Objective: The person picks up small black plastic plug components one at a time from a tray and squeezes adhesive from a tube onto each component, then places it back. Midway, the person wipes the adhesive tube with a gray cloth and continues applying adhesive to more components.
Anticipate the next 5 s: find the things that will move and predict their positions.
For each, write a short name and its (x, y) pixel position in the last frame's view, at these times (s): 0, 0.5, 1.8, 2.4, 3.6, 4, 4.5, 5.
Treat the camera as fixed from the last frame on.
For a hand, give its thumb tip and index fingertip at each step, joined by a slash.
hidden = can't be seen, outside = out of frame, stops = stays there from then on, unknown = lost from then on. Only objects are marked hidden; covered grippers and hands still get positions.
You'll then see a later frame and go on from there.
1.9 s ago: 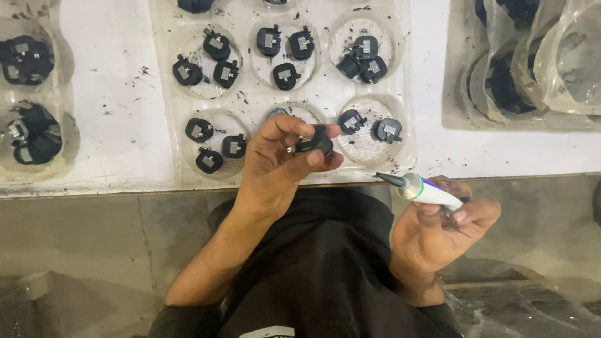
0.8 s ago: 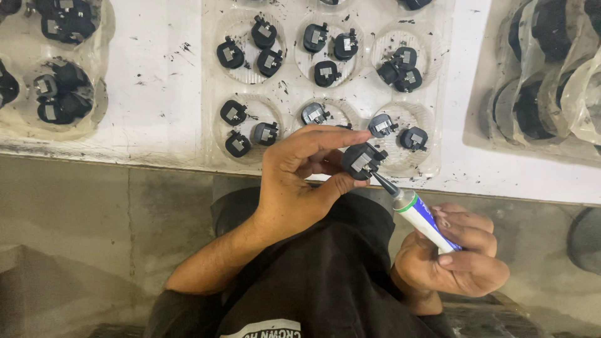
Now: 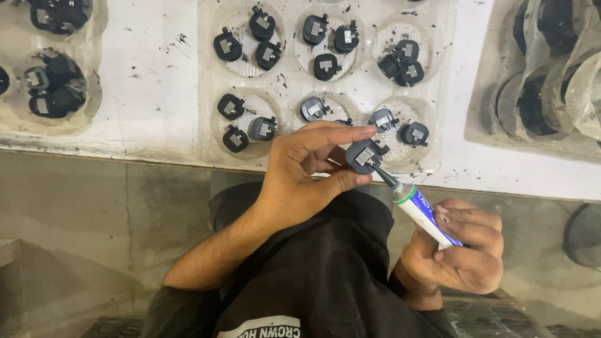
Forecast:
white and blue adhesive tube: (421, 212) (422, 210) (434, 204) (515, 217) (527, 220) (428, 205) (413, 203) (411, 199)
black plastic plug component: (363, 156) (364, 152) (381, 166) (400, 128) hidden (394, 146) stops
black plastic plug component: (414, 134) (414, 134) (414, 134) (414, 134) (444, 137) (344, 150) (343, 153) (347, 148)
left hand: (363, 177)/(371, 129) (365, 173)/(372, 125) (367, 174)/(385, 154) (399, 137)/(415, 113) (431, 160)/(457, 118) (362, 172)/(355, 125) (337, 170)/(341, 127) (346, 169)/(349, 123)
right hand: (425, 210)/(445, 246) (431, 209)/(446, 244) (432, 203)/(460, 238) (516, 232)/(547, 259) (532, 236)/(556, 246) (426, 220)/(459, 235) (414, 212)/(448, 235) (425, 201)/(439, 234)

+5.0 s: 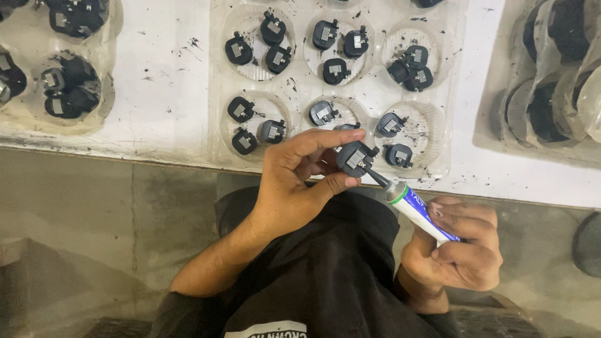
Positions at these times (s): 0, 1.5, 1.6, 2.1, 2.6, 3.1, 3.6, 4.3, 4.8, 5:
white and blue adhesive tube: (415, 208) (426, 202) (423, 202) (421, 204) (419, 200) (528, 217) (528, 217) (504, 207) (440, 219) (445, 223)
black plastic plug component: (354, 159) (369, 170) (368, 170) (368, 172) (362, 165) (433, 133) (421, 136) stops
black plastic plug component: (416, 56) (416, 56) (416, 56) (416, 56) (416, 56) (416, 56) (414, 67) (411, 85) (388, 169) (389, 170)
left hand: (352, 179)/(356, 135) (358, 183)/(370, 153) (356, 181)/(370, 153) (353, 177)/(374, 159) (346, 170)/(371, 153) (429, 147)/(425, 124) (443, 69)/(421, 47) (421, 106)/(439, 83) (384, 186)/(397, 145) (388, 186)/(398, 145)
right hand: (428, 210)/(442, 243) (427, 195)/(452, 234) (423, 197)/(448, 233) (424, 202)/(445, 235) (422, 202)/(445, 236) (522, 228)/(545, 259) (529, 230)/(545, 257) (508, 218)/(526, 235) (447, 229)/(480, 253) (447, 230)/(481, 256)

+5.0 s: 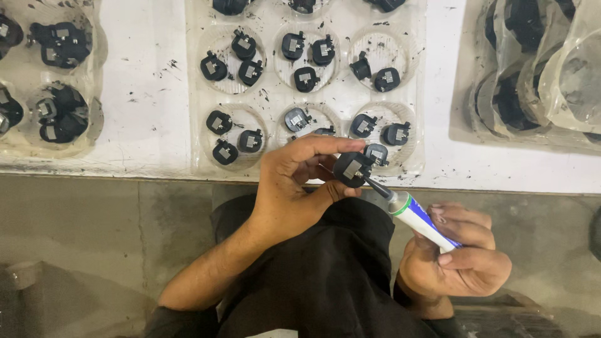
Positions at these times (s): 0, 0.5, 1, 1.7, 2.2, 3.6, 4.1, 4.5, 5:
white and blue adhesive tube: (416, 217) (410, 214) (410, 212) (411, 205) (417, 205) (498, 217) (481, 206) (462, 200) (458, 192)
black plastic plug component: (352, 168) (351, 163) (350, 159) (358, 159) (366, 172) (375, 21) (381, 43) (385, 39) (385, 39)
black plastic plug component: (361, 68) (361, 68) (361, 68) (361, 68) (361, 68) (361, 68) (361, 68) (361, 83) (362, 103)
left hand: (354, 184)/(357, 143) (353, 183)/(357, 139) (351, 179)/(355, 137) (361, 176)/(365, 137) (358, 188)/(370, 154) (373, 44)/(370, 30) (383, 29)/(389, 30) (360, 59)/(373, 36) (356, 128)/(366, 81)
right hand: (417, 223)/(454, 247) (420, 212)/(440, 247) (419, 207)/(436, 244) (409, 203)/(442, 238) (418, 204)/(449, 238) (496, 232)/(524, 253) (487, 215)/(508, 237) (465, 208)/(486, 230) (460, 202)/(478, 216)

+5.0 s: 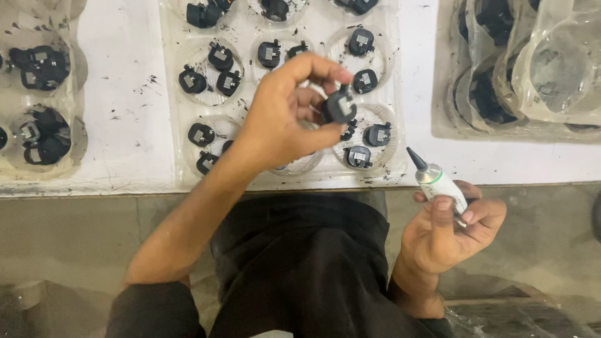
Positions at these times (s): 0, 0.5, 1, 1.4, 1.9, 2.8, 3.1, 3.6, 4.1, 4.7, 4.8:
white and blue adhesive tube: (442, 189) (379, 209) (378, 209) (382, 208) (381, 208) (385, 201) (384, 200) (407, 202) (425, 205) (442, 201) (443, 200)
black plastic plug component: (339, 106) (311, 167) (311, 168) (314, 165) (315, 162) (329, 174) (327, 173) (318, 144) (344, 56) (340, 58) (339, 58)
left hand: (335, 132)/(340, 84) (317, 181)/(306, 147) (317, 184)/(310, 142) (319, 185)/(313, 141) (320, 183)/(314, 140) (321, 189)/(334, 159) (315, 183)/(331, 156) (323, 162)/(319, 125) (341, 70)/(332, 44) (365, 65)/(370, 67) (363, 67)/(368, 69)
right hand: (444, 199)/(464, 212) (381, 217)/(416, 235) (380, 207)/(406, 234) (393, 209)/(410, 234) (394, 214)/(409, 236) (386, 200)/(412, 231) (385, 200)/(408, 229) (403, 206)/(439, 231) (423, 212)/(454, 239) (446, 210)/(474, 231) (447, 210)/(474, 231)

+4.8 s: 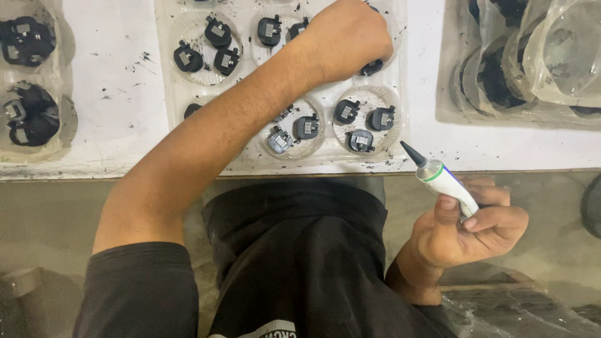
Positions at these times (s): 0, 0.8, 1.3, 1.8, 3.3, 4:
white and blue adhesive tube: (447, 186) (381, 199) (362, 195) (364, 194) (374, 188) (377, 188)
black plastic plug component: (371, 67) (290, 155) (286, 160) (291, 157) (313, 169) (307, 162)
left hand: (367, 49)/(372, 52) (309, 173)/(287, 130) (298, 176)/(288, 135) (303, 176)/(296, 134) (312, 185)/(320, 154) (303, 172)/(316, 147)
right hand: (452, 195)/(477, 217) (381, 204)/(416, 222) (360, 200)/(394, 216) (370, 194)/(389, 216) (372, 183)/(400, 212) (378, 191)/(412, 216)

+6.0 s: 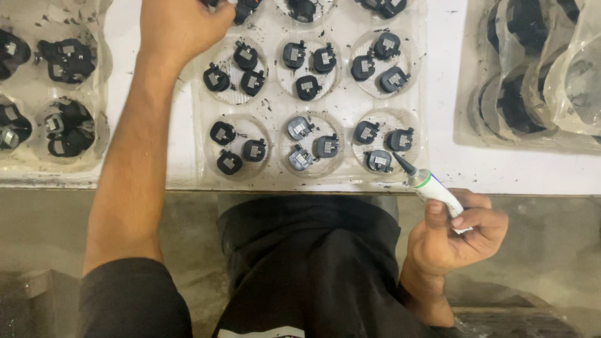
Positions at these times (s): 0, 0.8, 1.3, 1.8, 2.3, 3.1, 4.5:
white and blue adhesive tube: (437, 192) (391, 212) (386, 222) (384, 222) (390, 230) (399, 224) (397, 225)
black plastic plug component: (216, 4) (303, 169) (313, 184) (320, 180) (329, 186) (333, 178) (344, 182)
left hand: (228, 7)/outside (319, 187)/(304, 147) (323, 195)/(314, 162) (326, 196)/(316, 158) (334, 203)/(329, 162) (336, 197)/(335, 152) (339, 200)/(351, 162)
right hand: (436, 201)/(463, 220) (392, 221)/(431, 231) (387, 230)/(424, 241) (385, 230)/(422, 245) (392, 232)/(428, 255) (408, 226)/(429, 258) (393, 231)/(438, 251)

